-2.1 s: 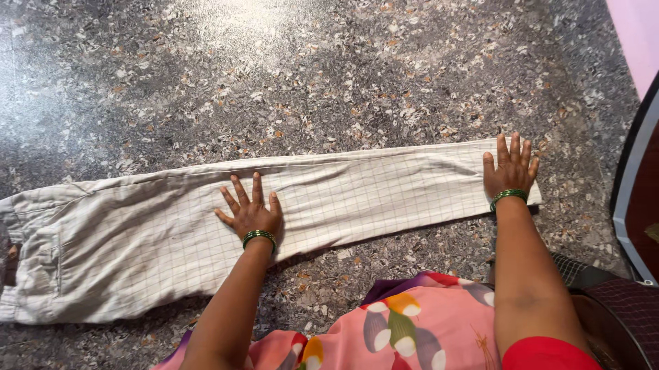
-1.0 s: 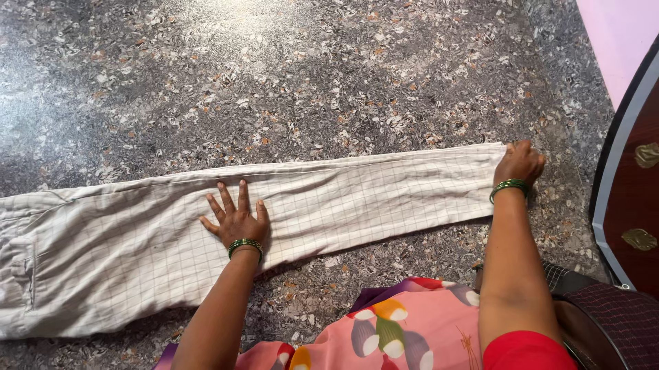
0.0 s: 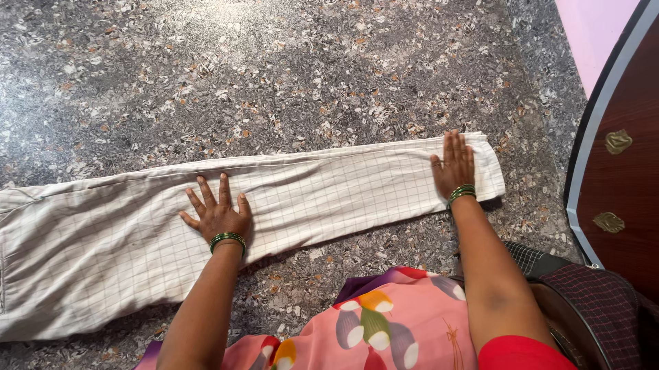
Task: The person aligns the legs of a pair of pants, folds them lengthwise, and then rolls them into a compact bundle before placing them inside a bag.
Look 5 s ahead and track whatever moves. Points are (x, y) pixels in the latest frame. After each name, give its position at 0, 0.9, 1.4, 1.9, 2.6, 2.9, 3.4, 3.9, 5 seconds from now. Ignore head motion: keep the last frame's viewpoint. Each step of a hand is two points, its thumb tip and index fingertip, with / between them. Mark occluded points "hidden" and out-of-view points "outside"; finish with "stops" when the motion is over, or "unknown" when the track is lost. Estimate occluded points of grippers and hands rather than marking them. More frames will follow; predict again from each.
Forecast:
white checked pants: (221, 218) (221, 218) (213, 221) (211, 225) (184, 233) (183, 234) (183, 232) (183, 232) (176, 234)
right hand: (431, 156)/(446, 133) (457, 146)/(473, 127) (470, 174)/(489, 166) (477, 174)/(490, 163) (404, 190)/(412, 177) (382, 205)/(392, 189) (375, 179)/(387, 156) (362, 185)/(374, 156) (417, 187)/(426, 167)

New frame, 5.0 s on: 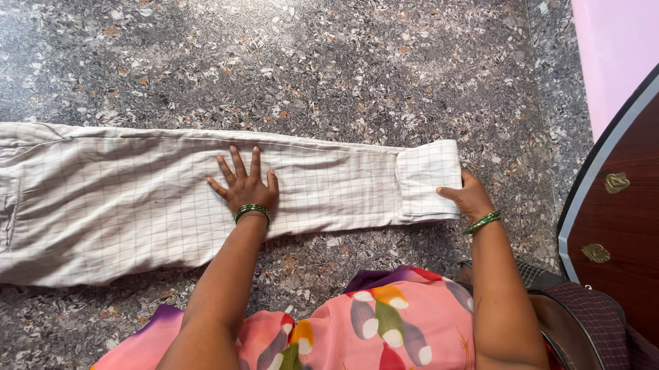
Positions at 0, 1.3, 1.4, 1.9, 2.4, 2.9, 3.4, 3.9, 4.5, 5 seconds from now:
white checked pants: (201, 197) (171, 195) (171, 195) (171, 195) (171, 195) (171, 195) (171, 195) (171, 195) (171, 197) (197, 197)
left hand: (270, 174)/(256, 148) (268, 169)/(253, 143) (268, 169)/(253, 142) (270, 168)/(255, 142) (270, 167)/(255, 142) (270, 166)/(256, 141) (268, 166)/(254, 142) (274, 178)/(260, 152) (253, 238)/(239, 212) (267, 236)/(262, 206)
right hand: (437, 191)/(445, 175) (342, 181)/(347, 155) (337, 185)/(341, 156) (334, 183)/(340, 155) (334, 182)/(339, 154) (336, 180)/(340, 152) (338, 180)/(342, 152) (387, 191)/(403, 182) (373, 182)/(386, 178) (400, 181)/(411, 175)

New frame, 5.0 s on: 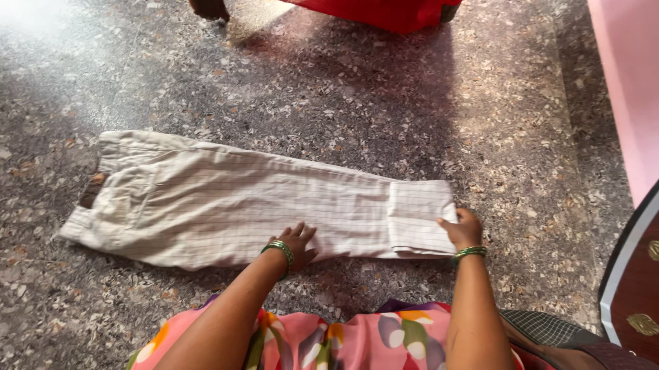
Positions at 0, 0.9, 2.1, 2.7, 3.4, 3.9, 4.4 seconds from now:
white checked pants: (263, 208) (252, 208) (250, 205) (248, 203) (296, 212) (281, 211) (276, 210)
left hand: (314, 252)/(311, 226) (315, 250)/(312, 227) (318, 270)/(318, 236) (318, 274)/(318, 236) (351, 284)/(354, 258) (353, 286)/(354, 260) (350, 285)/(341, 279)
right hand: (437, 221)/(448, 217) (387, 215)/(398, 204) (349, 217)/(361, 192) (388, 208)/(409, 207) (432, 219)/(446, 215) (384, 219)/(397, 211) (364, 208)/(374, 203)

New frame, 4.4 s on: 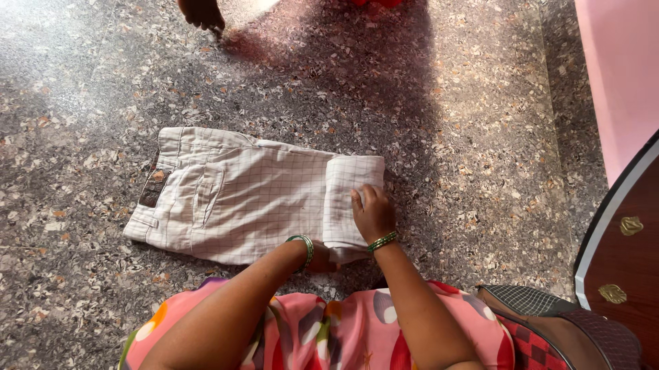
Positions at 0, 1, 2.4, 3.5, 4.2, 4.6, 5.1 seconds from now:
white checked pants: (259, 197) (257, 202) (285, 205) (293, 206) stops
left hand: (338, 271)/(328, 265) (331, 232)/(320, 216) (296, 231)/(289, 197) (321, 235)/(321, 208) (318, 237)/(312, 209) (321, 232)/(315, 220) (275, 188)/(255, 171)
right hand: (351, 193)/(360, 188) (332, 201)/(337, 177) (379, 207)/(391, 197) (337, 197)/(346, 174) (314, 206)/(320, 181) (315, 208)/(322, 181) (300, 222)/(312, 192)

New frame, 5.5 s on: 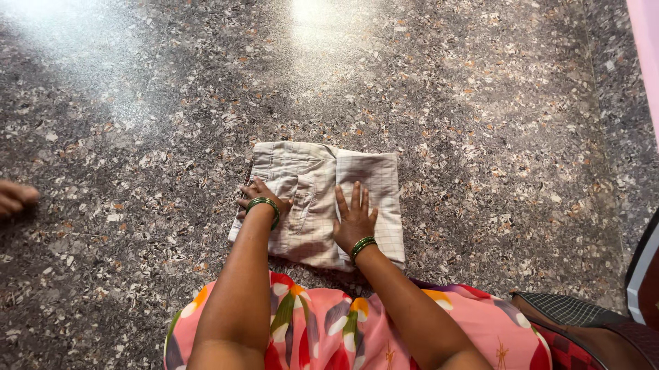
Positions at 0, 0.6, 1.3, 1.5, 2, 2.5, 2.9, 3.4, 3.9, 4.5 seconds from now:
white checked pants: (321, 207) (338, 206) (351, 205) (343, 205) (342, 204) (341, 204) (335, 207) (331, 207) (364, 207) (333, 207)
left hand: (293, 201)/(254, 178) (296, 202)/(260, 177) (302, 203)/(279, 178) (297, 194)/(263, 175) (297, 188)/(254, 184) (295, 186)/(286, 174) (285, 194)/(266, 172) (321, 203)/(313, 172) (325, 210)/(319, 179) (304, 195)/(316, 182)
right hand: (336, 222)/(337, 187) (422, 200)/(422, 184) (418, 198)/(419, 171) (356, 208)/(367, 182) (338, 201)/(352, 177) (339, 202)/(352, 178) (332, 206)/(350, 181) (345, 223)/(359, 186) (458, 202)/(456, 182) (342, 204)/(343, 173)

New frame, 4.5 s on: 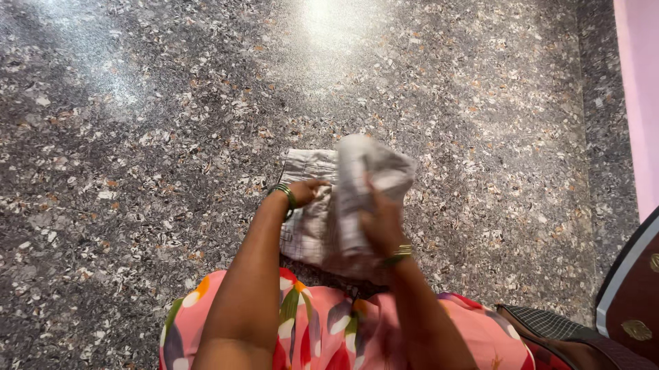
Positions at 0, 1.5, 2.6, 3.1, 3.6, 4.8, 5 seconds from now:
white checked pants: (343, 211) (333, 214) (348, 227) (448, 253) outside outside outside
left hand: (313, 195)/(325, 184) (305, 174)/(278, 165) (321, 198)/(316, 197) (410, 245)/(406, 196) outside outside outside/(445, 359)
right hand: (357, 207)/(361, 178) (357, 181)/(365, 163) (387, 221)/(385, 211) (501, 299)/(508, 274) outside outside outside

